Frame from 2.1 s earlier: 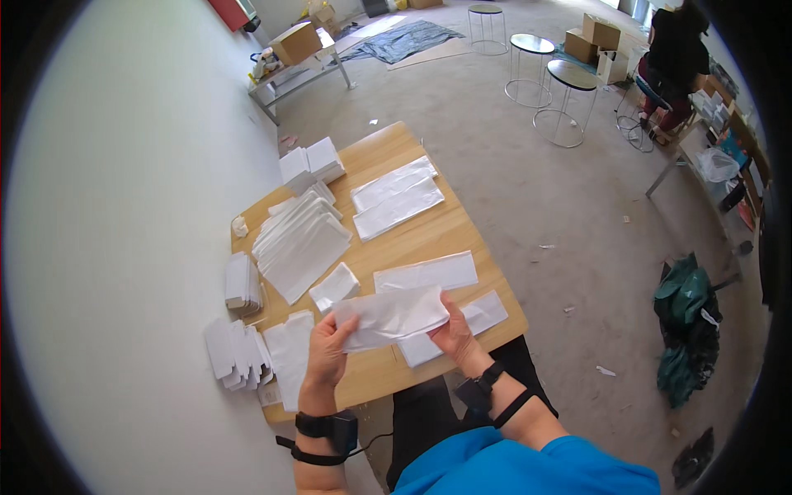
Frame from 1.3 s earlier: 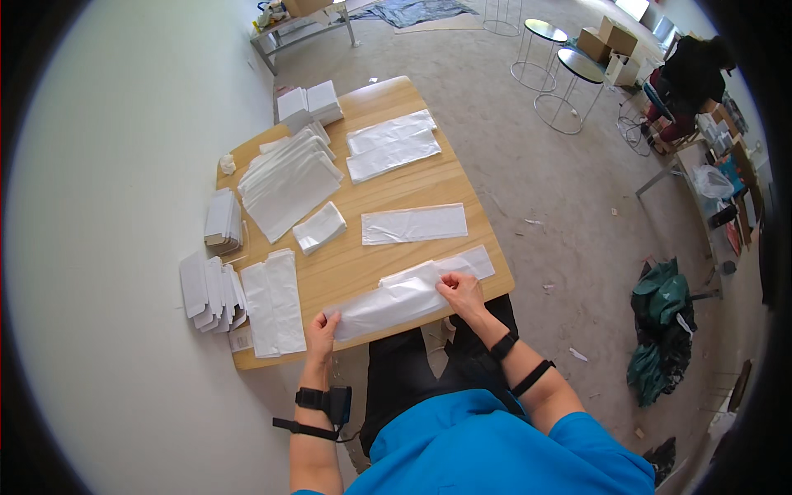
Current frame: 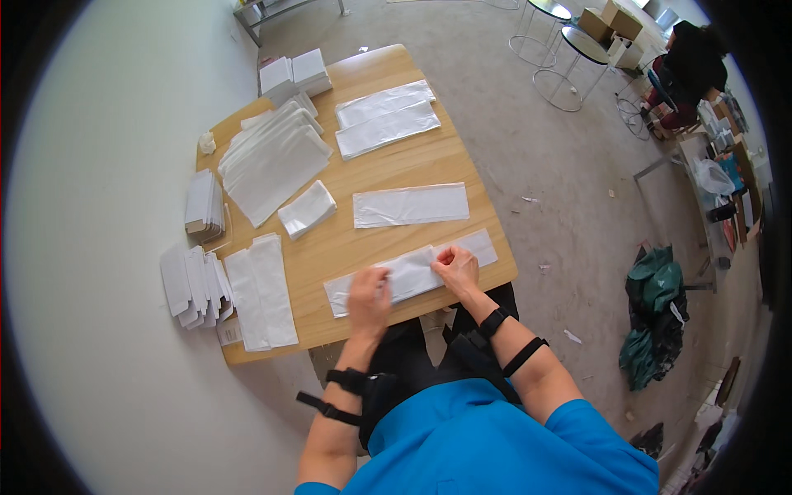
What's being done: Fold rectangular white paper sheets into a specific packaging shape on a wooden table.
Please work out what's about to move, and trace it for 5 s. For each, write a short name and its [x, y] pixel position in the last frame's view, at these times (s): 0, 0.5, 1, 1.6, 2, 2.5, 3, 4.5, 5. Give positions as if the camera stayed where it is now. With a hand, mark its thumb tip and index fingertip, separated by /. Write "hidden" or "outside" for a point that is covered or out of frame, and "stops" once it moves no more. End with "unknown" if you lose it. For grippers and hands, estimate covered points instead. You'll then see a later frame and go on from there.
white paper sheet: [391, 278] [381, 284] [378, 285] [378, 284] [376, 283] [375, 284] [374, 284] [363, 290] [357, 291]
white paper sheet: [474, 247] [474, 247] [474, 247] [474, 247] [474, 247] [474, 247] [474, 247] [457, 258] [420, 262]
left hand: [387, 281]/[384, 273] [426, 281]/[424, 274] [430, 280]/[427, 277] [421, 275]/[416, 276] [416, 277]/[413, 277] [416, 278]/[413, 279] [414, 278]/[412, 279] [431, 285]/[428, 263] [421, 275]/[410, 255]
right hand: [434, 263]/[441, 260] [440, 279]/[447, 271] [437, 278]/[440, 268] [430, 274]/[438, 259] [430, 276]/[436, 253] [447, 259]/[459, 238] [451, 271]/[456, 245] [483, 248]/[490, 246] [433, 270]/[441, 236]

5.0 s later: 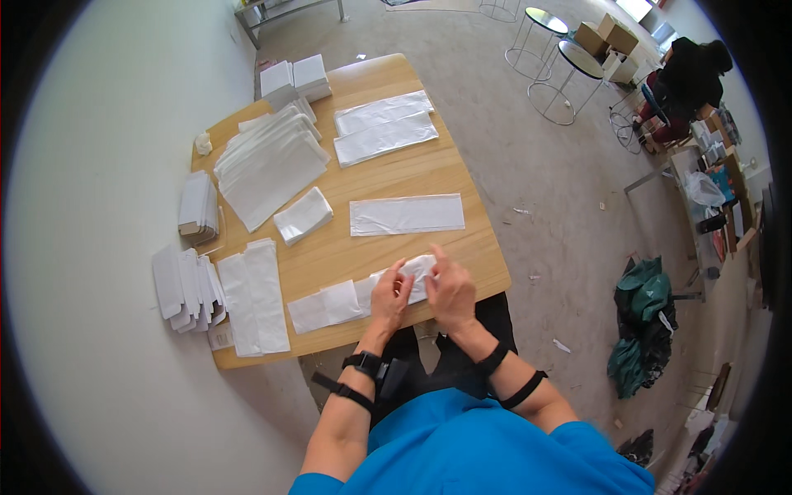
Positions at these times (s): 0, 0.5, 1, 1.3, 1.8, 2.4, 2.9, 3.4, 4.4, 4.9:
white paper sheet: [353, 298] [337, 302] [331, 304] [325, 305] [337, 300] [336, 300] [331, 299] [383, 288] [421, 271] [420, 276]
white paper sheet: [418, 271] [408, 281] [405, 281] [402, 283] [402, 284] [405, 283] [405, 283] hidden hidden hidden
left hand: [417, 283]/[407, 263] [386, 283]/[363, 269] [381, 287]/[360, 266] [373, 284]/[372, 280] [341, 305]/[338, 299] [301, 323]/[292, 327] [306, 318]/[308, 323] [389, 316]/[366, 301] unknown
right hand: [429, 279]/[439, 246] [439, 274]/[443, 274] [432, 268]/[439, 270] [433, 266]/[437, 267] [426, 271]/[426, 268] [469, 316]/[469, 315] [448, 325]/[447, 321] [415, 270]/[413, 271] [470, 251]/[474, 244] [484, 246]/[496, 235]

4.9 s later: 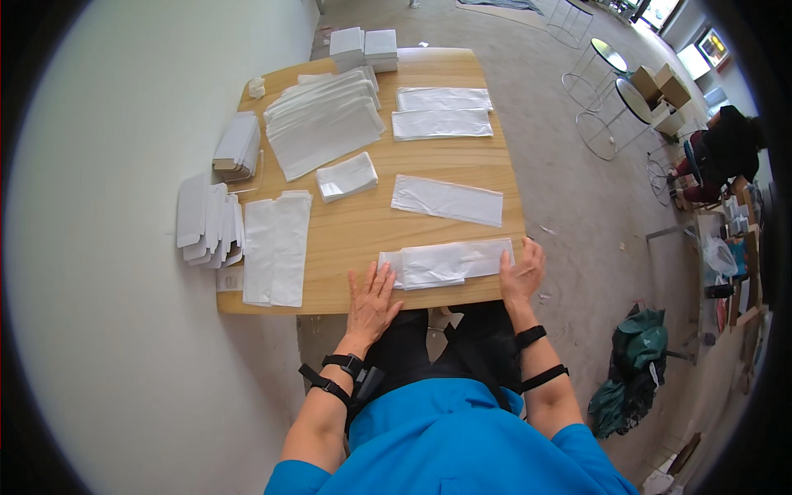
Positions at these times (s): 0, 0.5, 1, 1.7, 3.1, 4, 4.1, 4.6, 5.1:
white paper sheet: [448, 262] [454, 260] [452, 261] [454, 260] [448, 262] [459, 261] [452, 262] [445, 260] [481, 255]
left hand: [400, 303]/[392, 273] [402, 298]/[395, 273] [377, 275]/[374, 273] [386, 275]/[386, 273] [415, 281]/[415, 265] [419, 289]/[410, 260] [426, 290]/[414, 245] [415, 293]/[394, 235] [414, 298]/[409, 238]
right hand: [515, 249]/[528, 241] [422, 265]/[419, 262] [423, 264]/[419, 262] [418, 264]/[415, 265] [462, 254]/[464, 254] [465, 278]/[475, 245] [457, 288]/[457, 239] [449, 289]/[439, 239] [443, 292]/[427, 244]

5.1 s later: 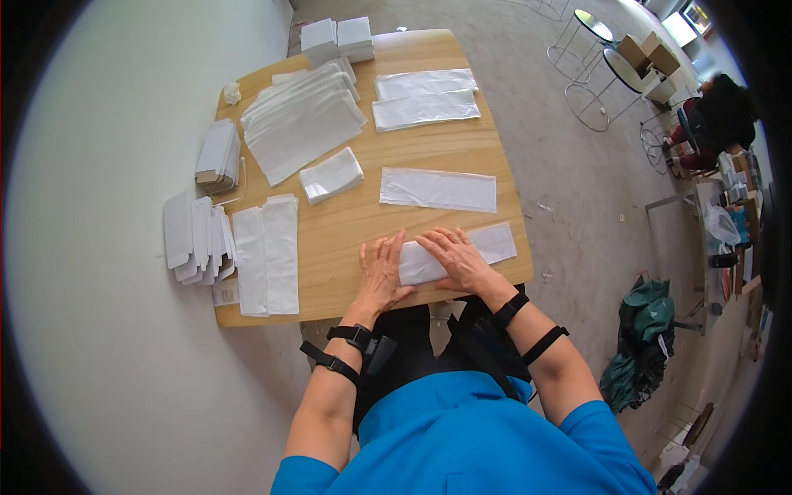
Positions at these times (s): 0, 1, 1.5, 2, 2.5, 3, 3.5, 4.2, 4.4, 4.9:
white paper sheet: [476, 247] [493, 243] stops
white paper sheet: [438, 189] [437, 185] [398, 211] [397, 281] [396, 262] stops
left hand: [413, 293]/[401, 233] [386, 189]/[377, 196] [328, 223]/[335, 211] [339, 287]/[341, 288] [342, 272]/[342, 277] [349, 276]/[346, 279] [436, 268]/[438, 262] stops
right hand: [441, 285]/[420, 237] [417, 202]/[423, 201] [464, 210]/[454, 205] [451, 263]/[459, 262] [451, 248]/[457, 247] [450, 249]/[457, 247] [452, 248]/[459, 250] [455, 267]/[460, 259] [455, 268]/[460, 258] [452, 267]/[455, 252]

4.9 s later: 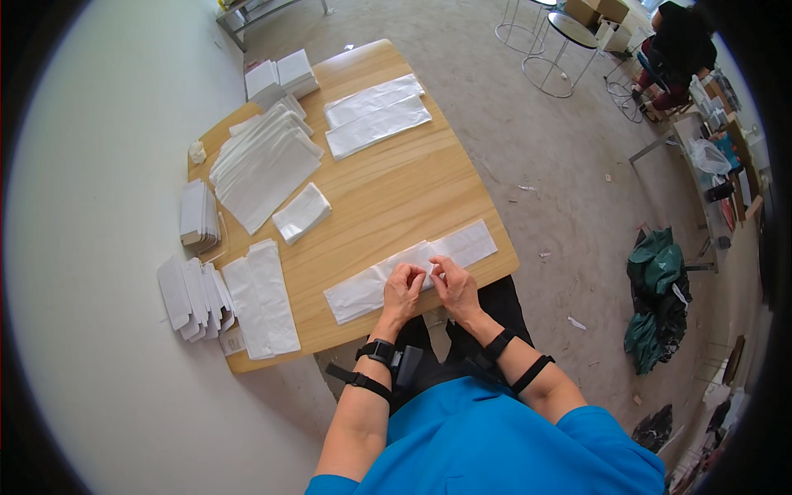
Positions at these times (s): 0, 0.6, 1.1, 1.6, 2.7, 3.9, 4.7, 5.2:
white paper sheet: [468, 244] [468, 244] [468, 244] [468, 244] [448, 252] [414, 256] [444, 246] [452, 248]
white paper sheet: [376, 283] [376, 284] [376, 283] [373, 283] [363, 291] [352, 300] [362, 295] [366, 293]
left hand: [424, 275]/[422, 271] [425, 274]/[421, 274] [416, 270]/[413, 274] [413, 270]/[412, 274] [332, 308]/[311, 296] [404, 267]/[379, 258] [418, 268]/[417, 265] [439, 275]/[428, 265]
right hand: [435, 274]/[435, 260] [436, 272]/[435, 256] [433, 272]/[444, 244] [430, 263]/[444, 233] [480, 241]/[487, 232] [411, 276]/[413, 250] [460, 260]/[463, 257] [470, 242]/[482, 236]

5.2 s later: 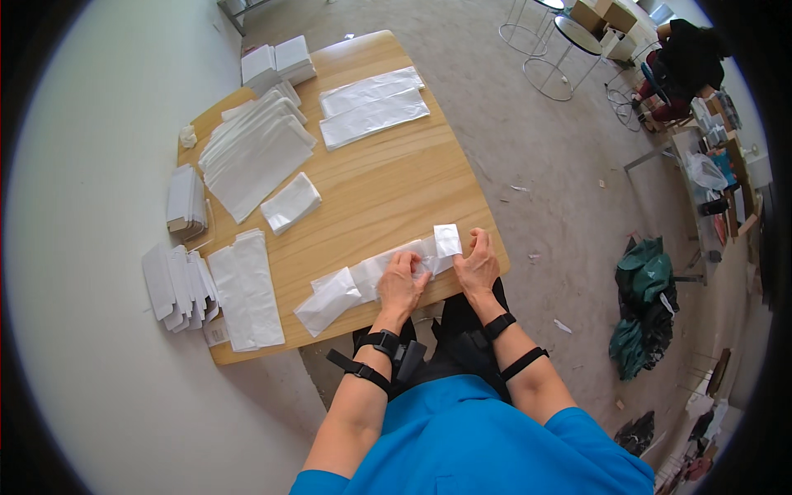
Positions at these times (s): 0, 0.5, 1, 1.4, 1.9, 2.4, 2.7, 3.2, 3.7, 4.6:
white paper sheet: [442, 246] [433, 252] [407, 260] [399, 267] [396, 267] [397, 268] [393, 270] [404, 267] [395, 270] hidden
white paper sheet: [353, 287] [351, 285] [332, 298] [324, 302] [323, 303] [320, 302] [314, 310] [335, 296] [341, 289] [411, 261]
left hand: [427, 273]/[417, 262] [420, 267]/[413, 244] [383, 259]/[372, 251] [371, 267]/[350, 248] [371, 270]/[350, 248] [369, 269]/[348, 248] [351, 264]/[342, 254] [389, 264]/[387, 256] [314, 317]/[313, 325] [364, 303]/[364, 270]
right hand: [460, 241]/[473, 236] [459, 247]/[460, 246] [392, 283]/[394, 276] [444, 253]/[447, 253] [420, 255]/[432, 255] [428, 253]/[435, 256] [431, 253]/[437, 254] [421, 243]/[421, 243] [419, 295]/[418, 292] [456, 241]/[458, 236]

